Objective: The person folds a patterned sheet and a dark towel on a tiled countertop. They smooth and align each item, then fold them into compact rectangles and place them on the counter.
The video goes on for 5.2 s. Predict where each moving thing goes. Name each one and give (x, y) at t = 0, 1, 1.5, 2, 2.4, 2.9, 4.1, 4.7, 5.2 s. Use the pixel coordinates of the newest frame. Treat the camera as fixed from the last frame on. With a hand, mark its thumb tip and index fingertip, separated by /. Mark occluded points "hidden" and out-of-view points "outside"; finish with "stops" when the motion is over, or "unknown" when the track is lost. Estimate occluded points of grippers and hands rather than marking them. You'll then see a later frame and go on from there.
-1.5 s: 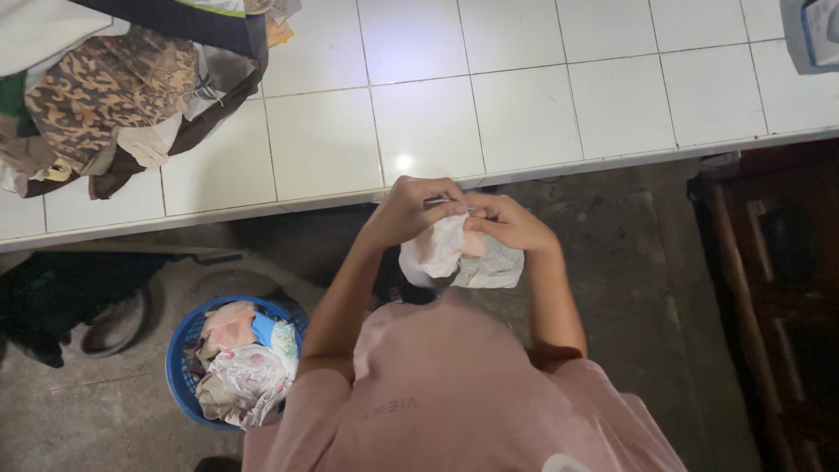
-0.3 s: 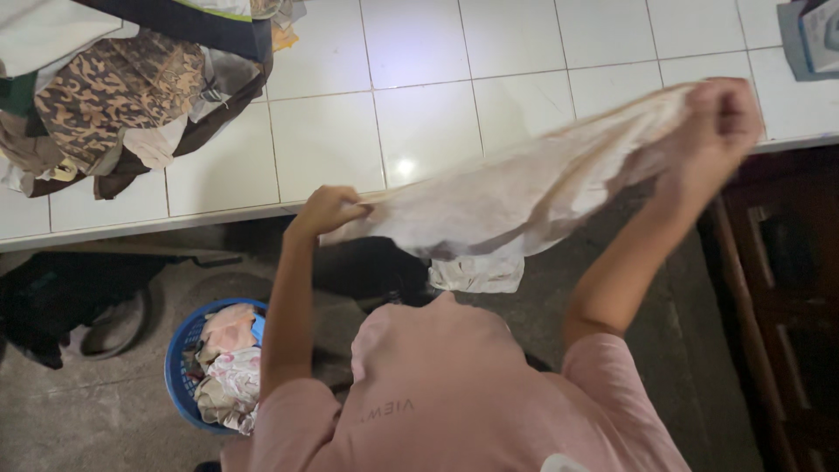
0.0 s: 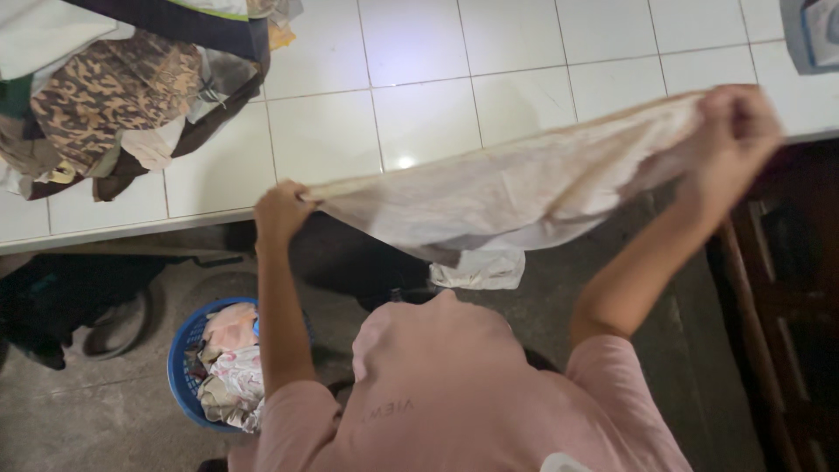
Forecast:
white patterned sheet with pink border: (505, 194) (405, 219) (413, 206) (394, 201) (375, 201) (434, 219) (464, 206) (495, 249) (449, 196)
left hand: (322, 202)/(307, 193) (291, 127)/(298, 139) (295, 150)/(289, 148) (247, 124)/(255, 130) (223, 111)/(235, 123) (443, 169)/(442, 155) (462, 176)/(467, 153) (543, 208)/(525, 196) (407, 138)/(379, 128)
right hand: (714, 95)/(708, 104) (505, 213)/(506, 210) (544, 188)/(557, 179) (535, 196)/(537, 183) (507, 202)/(508, 195) (444, 202)/(441, 196) (539, 200)/(535, 211) (532, 234)/(542, 235) (535, 223)/(538, 218)

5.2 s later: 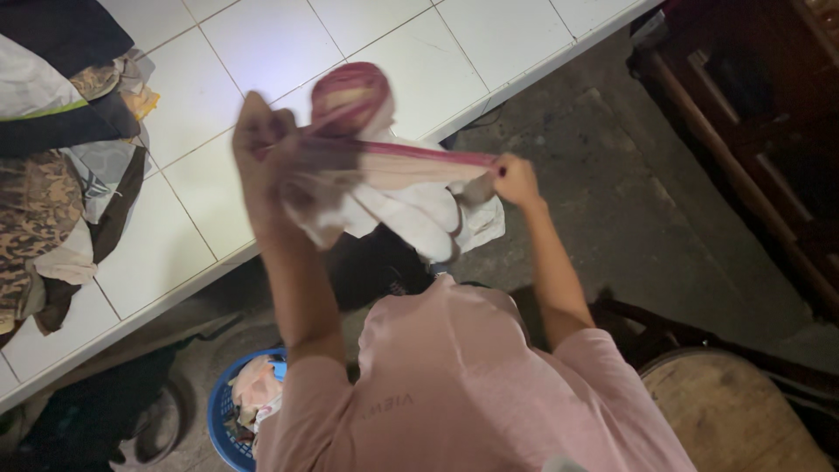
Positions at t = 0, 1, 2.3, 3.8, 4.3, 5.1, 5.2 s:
white patterned sheet with pink border: (387, 177) (434, 202) (367, 205) (369, 201) (399, 179) (434, 200) (437, 196)
left hand: (296, 141)/(267, 139) (447, 175)/(435, 150) (267, 193)/(267, 181) (203, 172)/(202, 170) (346, 160)/(313, 147) (396, 162)/(399, 156) (397, 167)/(392, 149)
right hand: (491, 171)/(493, 165) (452, 163)/(458, 154) (480, 171)/(475, 159) (508, 156)/(508, 143) (492, 139)/(482, 121) (463, 165)/(459, 155) (468, 156)/(464, 144)

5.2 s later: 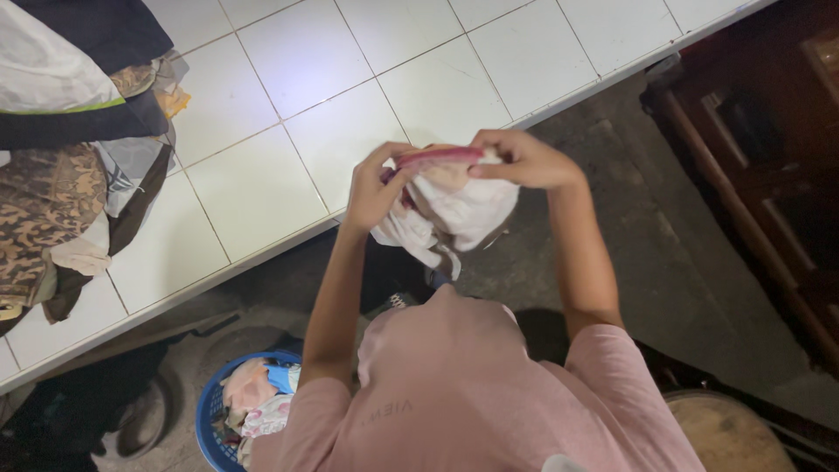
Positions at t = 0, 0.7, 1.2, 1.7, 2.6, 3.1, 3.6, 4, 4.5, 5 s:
white patterned sheet with pink border: (446, 203) (499, 198) (451, 201) (449, 195) (461, 180) (509, 176) (554, 166) (523, 184) (563, 158) (493, 170)
left hand: (409, 172)/(406, 153) (334, 142)/(330, 127) (421, 142)/(422, 108) (450, 134)/(447, 102) (455, 144)/(449, 123) (446, 186)/(459, 163) (461, 204)/(465, 185) (420, 195)/(430, 186) (408, 248)/(397, 242) (264, 170)/(274, 161)
right hand: (480, 166)/(477, 155) (705, 132)/(749, 105) (486, 181)/(480, 155) (481, 147)/(476, 133) (483, 92)/(484, 70) (559, 91)/(557, 70) (653, 60)/(640, 65) (646, 97)/(624, 92) (713, 32)/(705, 50) (688, 112)/(677, 101)

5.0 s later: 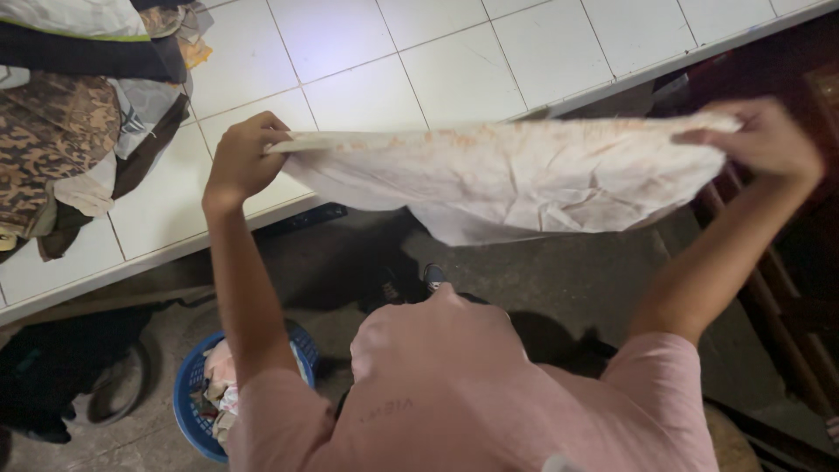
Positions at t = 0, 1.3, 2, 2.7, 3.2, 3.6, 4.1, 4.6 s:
white patterned sheet with pink border: (511, 173) (382, 184) (287, 188) (371, 200) (434, 190) (431, 216) (449, 215) (458, 206)
left hand: (286, 147)/(297, 140) (339, 104)/(332, 119) (189, 108)/(186, 112) (184, 115)/(171, 105) (329, 152)/(322, 121) (468, 186)/(471, 161) (450, 181)/(444, 159) (491, 177)/(495, 153)
right hand: (709, 137)/(700, 125) (460, 207)/(453, 197) (579, 182)/(595, 180) (708, 133)/(690, 127) (633, 166)/(645, 163) (461, 221)/(452, 197) (525, 194)/(514, 202) (468, 184)/(475, 152)

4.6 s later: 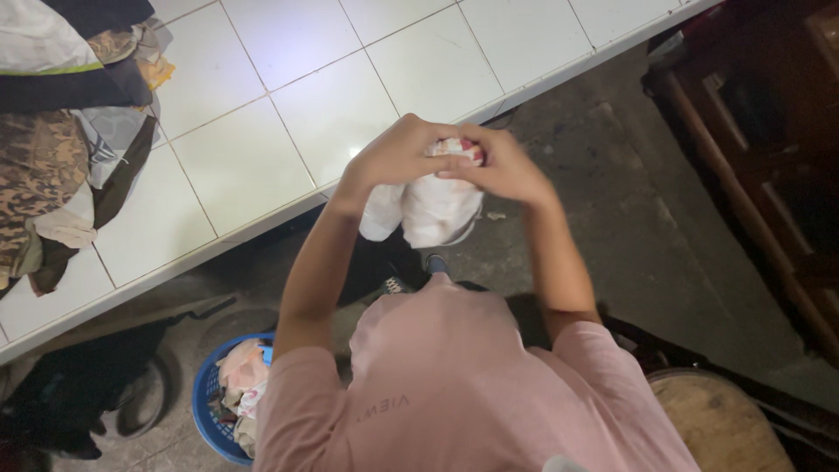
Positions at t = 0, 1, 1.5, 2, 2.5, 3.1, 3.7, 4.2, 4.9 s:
white patterned sheet with pink border: (435, 199) (546, 160) (586, 133) (585, 82) (572, 101) (571, 112) (540, 117) (515, 123) (549, 125)
left hand: (466, 168)/(468, 141) (333, 187)/(338, 171) (417, 270)/(422, 260) (387, 196)/(382, 183) (344, 162)/(337, 152) (334, 157)/(324, 152) (265, 122)/(246, 108) (246, 83)/(229, 79) (320, 117)/(313, 112)
right hand: (444, 176)/(448, 142) (749, 72)/(722, 82) (771, 18)/(710, 19) outside outside (831, 17)/outside outside/(804, 8) outside/(796, 17) outside/(799, 29)

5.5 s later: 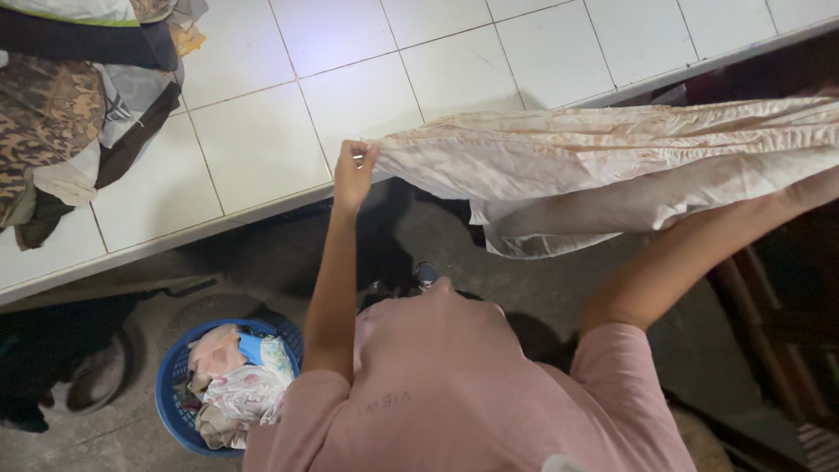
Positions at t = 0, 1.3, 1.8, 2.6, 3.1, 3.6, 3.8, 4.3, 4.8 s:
white patterned sheet with pink border: (603, 168) (460, 183) (493, 149) (528, 165) (426, 210) (432, 210) (435, 208) (550, 146) (570, 152)
left hand: (375, 149)/(367, 148) (463, 105)/(450, 94) (425, 203)/(403, 189) (365, 158)/(368, 150) (412, 158)/(417, 146) (408, 150)/(406, 138) (408, 161)/(405, 144) (346, 218)/(333, 215) (206, 207)/(207, 210)
right hand: outside/(811, 114) (467, 118)/(473, 111) (597, 32)/(583, 27) (681, 26)/outside (431, 159)/(432, 146) (417, 149)/(425, 139) (428, 137)/(432, 132) (800, 21)/(761, 30) (762, 49)/(756, 52)

